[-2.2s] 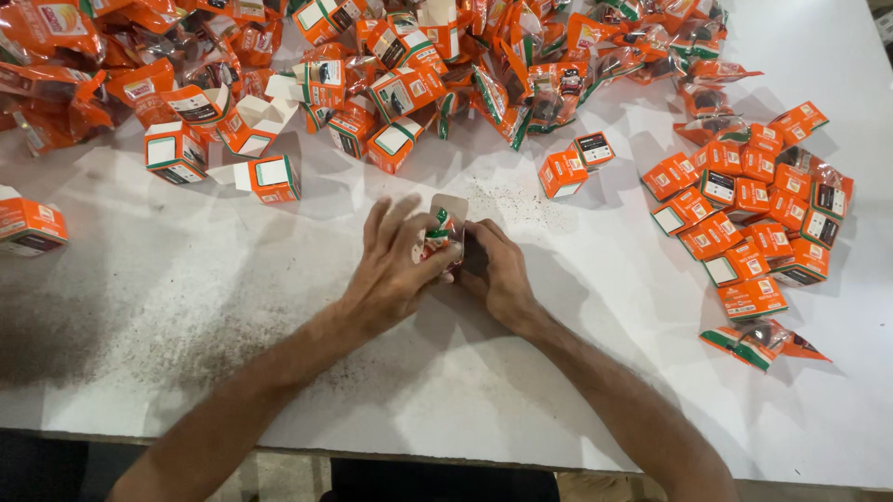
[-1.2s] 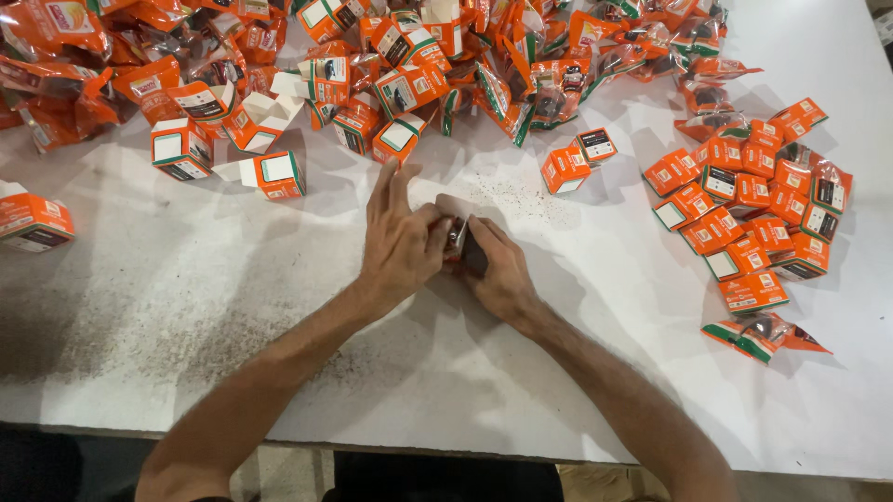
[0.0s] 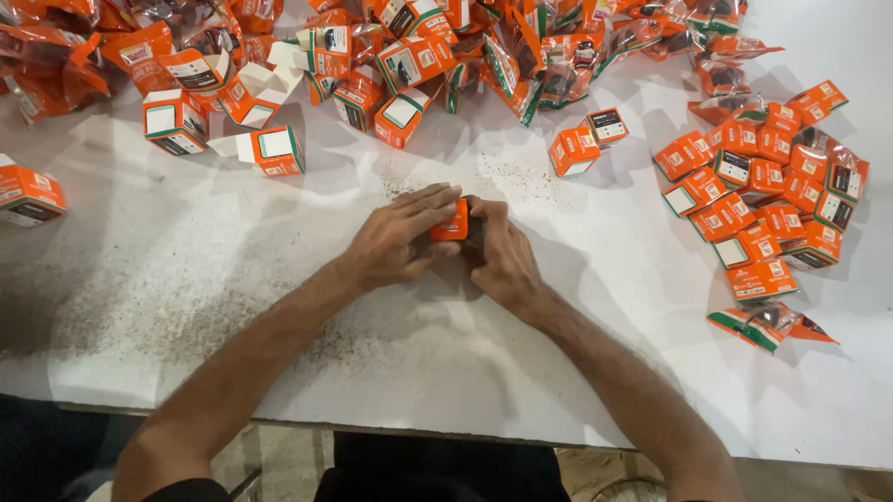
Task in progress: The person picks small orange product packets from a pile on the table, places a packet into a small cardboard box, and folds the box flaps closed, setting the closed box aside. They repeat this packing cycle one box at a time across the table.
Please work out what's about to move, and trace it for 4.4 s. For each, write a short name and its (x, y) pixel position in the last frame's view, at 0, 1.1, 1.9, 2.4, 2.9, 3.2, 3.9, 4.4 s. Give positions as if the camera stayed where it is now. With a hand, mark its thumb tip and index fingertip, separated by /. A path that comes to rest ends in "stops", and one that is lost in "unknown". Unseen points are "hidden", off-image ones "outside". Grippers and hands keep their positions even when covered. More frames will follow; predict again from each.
small orange cardboard box: (451, 223) (551, 132) stops
small orange cardboard box: (400, 119) (449, 140) (445, 213) (451, 208) (438, 219) (445, 221) (434, 219) (429, 217)
orange and green plastic packet: hidden hidden hidden (439, 118) (391, 162) (439, 201) (426, 212) (422, 216)
left hand: (444, 238)/(451, 209) (443, 161)/(429, 124) (432, 107)/(437, 82) (442, 152)/(442, 123) (394, 159)/(385, 143) (431, 235)/(439, 222) (429, 209)/(416, 172) (413, 214)/(426, 206)
right hand: (467, 253)/(477, 211) (469, 214)/(476, 177) (450, 237)/(466, 185) (453, 230)/(471, 180) (450, 242)/(449, 208) (463, 217)/(442, 216) (448, 251)/(448, 200) (451, 247)/(437, 211)

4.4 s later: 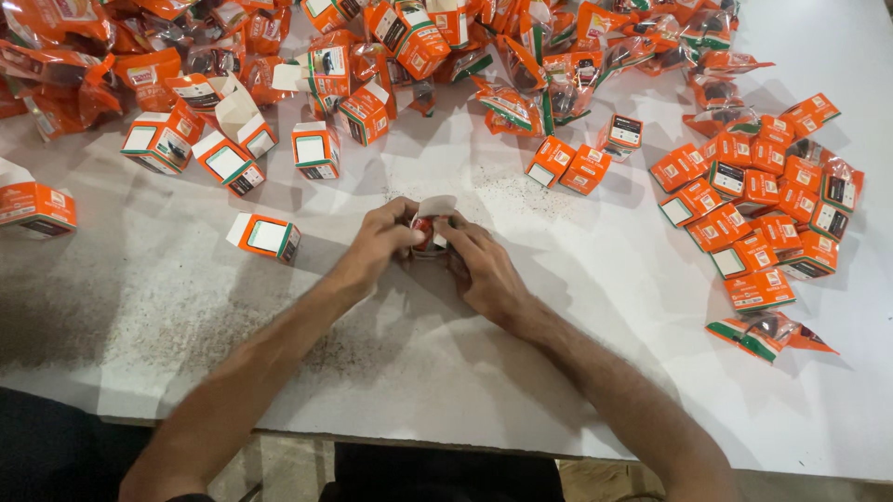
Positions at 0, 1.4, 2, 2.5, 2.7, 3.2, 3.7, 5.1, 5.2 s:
small orange cardboard box: (431, 231) (443, 242) (486, 199) (543, 181) stops
small orange cardboard box: (268, 237) (268, 237) (255, 232) (477, 217) (462, 219) (447, 221) (441, 216) (443, 235) (442, 230)
orange and green plastic packet: hidden hidden hidden hidden hidden (410, 149) (439, 222) hidden hidden
left hand: (415, 228)/(428, 220) (434, 256)/(438, 242) (357, 245)/(338, 204) (437, 259)/(465, 211) (416, 113)/(421, 68) (408, 173)/(396, 152) (444, 241)/(440, 221) (438, 247)/(448, 219) (432, 249)/(444, 221)
right hand: (452, 260)/(439, 225) (453, 264)/(460, 226) (499, 218)/(510, 189) (446, 261)/(461, 206) (451, 240)/(473, 197) (448, 252)/(456, 210) (449, 257)/(452, 214) (451, 259)/(463, 223) (454, 261)/(465, 220)

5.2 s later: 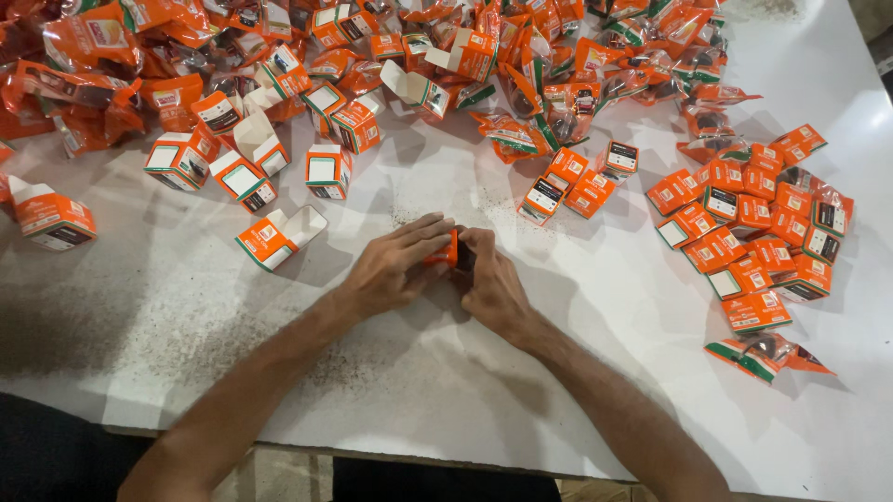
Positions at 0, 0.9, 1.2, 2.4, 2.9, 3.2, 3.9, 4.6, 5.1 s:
small orange cardboard box: (445, 248) (518, 205) (533, 198) stops
small orange cardboard box: (328, 172) (333, 172) (463, 225) (454, 237) (452, 244) (460, 249) (456, 256) (446, 247) (432, 242)
orange and green plastic packet: hidden hidden hidden (408, 253) (444, 244) (450, 244) (446, 250) hidden hidden
left hand: (435, 266)/(447, 239) (371, 192)/(322, 146) (435, 248)/(445, 210) (405, 250)/(389, 261) (432, 271)/(436, 259) (448, 261)/(450, 247) (444, 235)/(437, 230) (445, 228)/(435, 221) (415, 226)/(438, 226)
right hand: (456, 278)/(467, 238) (499, 228)/(529, 190) (463, 248)/(462, 218) (450, 266)/(471, 223) (457, 276)/(481, 218) (454, 273)/(481, 215) (452, 275)/(474, 223) (457, 275)/(462, 229) (459, 277)/(448, 237)

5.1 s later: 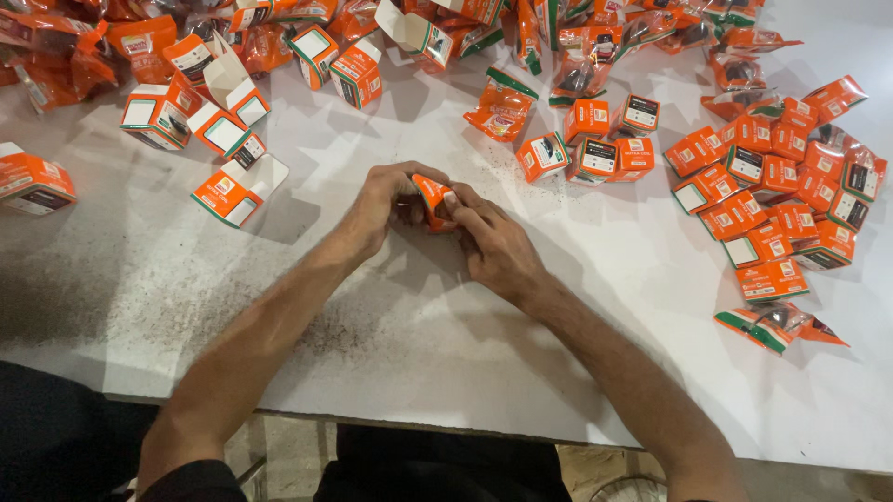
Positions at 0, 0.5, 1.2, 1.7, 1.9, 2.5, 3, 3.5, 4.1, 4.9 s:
small orange cardboard box: (587, 119) (587, 119) (587, 119) (587, 119) (609, 104) (621, 100) stops
small orange cardboard box: (435, 204) (442, 209) (458, 209) (478, 191) (572, 146) (610, 136) stops
small orange cardboard box: (421, 38) (421, 38) (421, 38) (421, 38) (421, 38) (520, 94) (539, 149) (480, 179) (485, 202) (468, 193)
small orange cardboard box: (632, 156) (632, 156) (632, 156) (632, 156) (683, 157) (698, 148) stops
orange and green plastic packet: (502, 106) (502, 106) (502, 106) (502, 106) (502, 106) (502, 106) (466, 132) (437, 153) (478, 194) (468, 185)
left hand: (417, 186)/(442, 186) (435, 197)/(449, 193) (445, 220)/(443, 206) (432, 224)/(438, 200) (452, 192)/(458, 159) (502, 161)/(528, 133) (510, 137)/(510, 108) (425, 188)/(443, 149) (472, 209)/(473, 185) (465, 198)/(459, 187)
right hand: (463, 240)/(452, 198) (457, 238)/(448, 198) (459, 235)/(472, 184) (484, 208)/(487, 162) (551, 162)/(589, 124) (520, 175)/(563, 122) (531, 175)/(558, 135) (487, 216)/(499, 175) (474, 230)/(478, 190) (486, 229)/(475, 190)

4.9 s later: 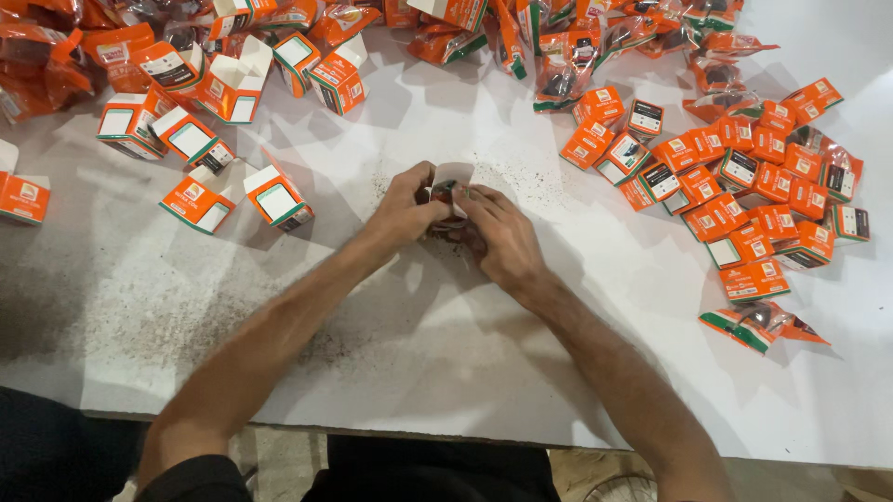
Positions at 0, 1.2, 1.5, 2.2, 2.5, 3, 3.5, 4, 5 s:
small orange cardboard box: (449, 199) (464, 208) (528, 153) (556, 115) stops
small orange cardboard box: (278, 198) (278, 198) (260, 186) (488, 175) (468, 180) (456, 200) (462, 201) (451, 195) (453, 206)
orange and green plastic packet: (448, 43) (448, 43) (448, 43) (456, 42) (460, 49) (423, 172) (451, 191) (453, 192) hidden
left hand: (447, 205)/(441, 193) (442, 233)/(445, 228) (361, 208)/(340, 166) (435, 92)/(464, 51) (430, 88)/(468, 51) (411, 199)/(409, 169) (455, 214)/(458, 192) (454, 187)/(450, 180) (456, 229)/(461, 193)
right hand: (469, 235)/(457, 196) (465, 237)/(473, 184) (505, 194)/(543, 144) (484, 193)/(500, 162) (460, 209)/(484, 167) (446, 232)/(459, 190) (453, 231)/(461, 188) (469, 235)/(476, 175) (466, 235)/(478, 188)

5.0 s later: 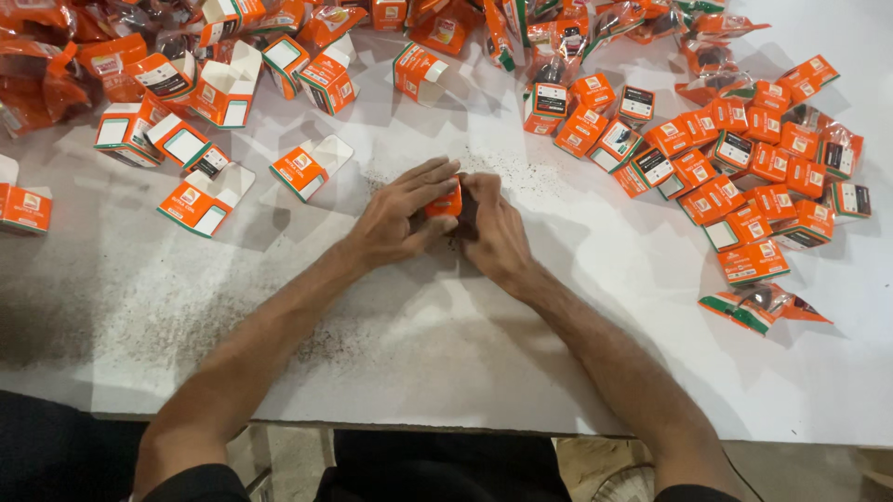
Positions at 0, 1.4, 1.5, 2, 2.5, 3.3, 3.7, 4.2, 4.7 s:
small orange cardboard box: (446, 199) (605, 108) stops
small orange cardboard box: (421, 72) (515, 130) (498, 138) (484, 150) (461, 189) (443, 189) (434, 188) (432, 190) (442, 200)
orange and green plastic packet: hidden hidden hidden (446, 74) (435, 184) (438, 185) (433, 184) (432, 186) hidden
left hand: (450, 223)/(454, 186) (478, 150)/(506, 111) (479, 84)/(511, 52) (435, 117)/(487, 87) (416, 201)/(433, 188) (441, 176)/(427, 155) (418, 189)/(436, 173) (422, 175)/(421, 183) (434, 208)/(443, 178)
right hand: (462, 228)/(471, 180) (499, 163)/(542, 118) (492, 166)/(523, 119) (482, 177)/(503, 133) (455, 213)/(458, 171) (456, 216)/(463, 164) (459, 221)/(441, 175) (462, 221)/(443, 182) (466, 228)/(458, 178)

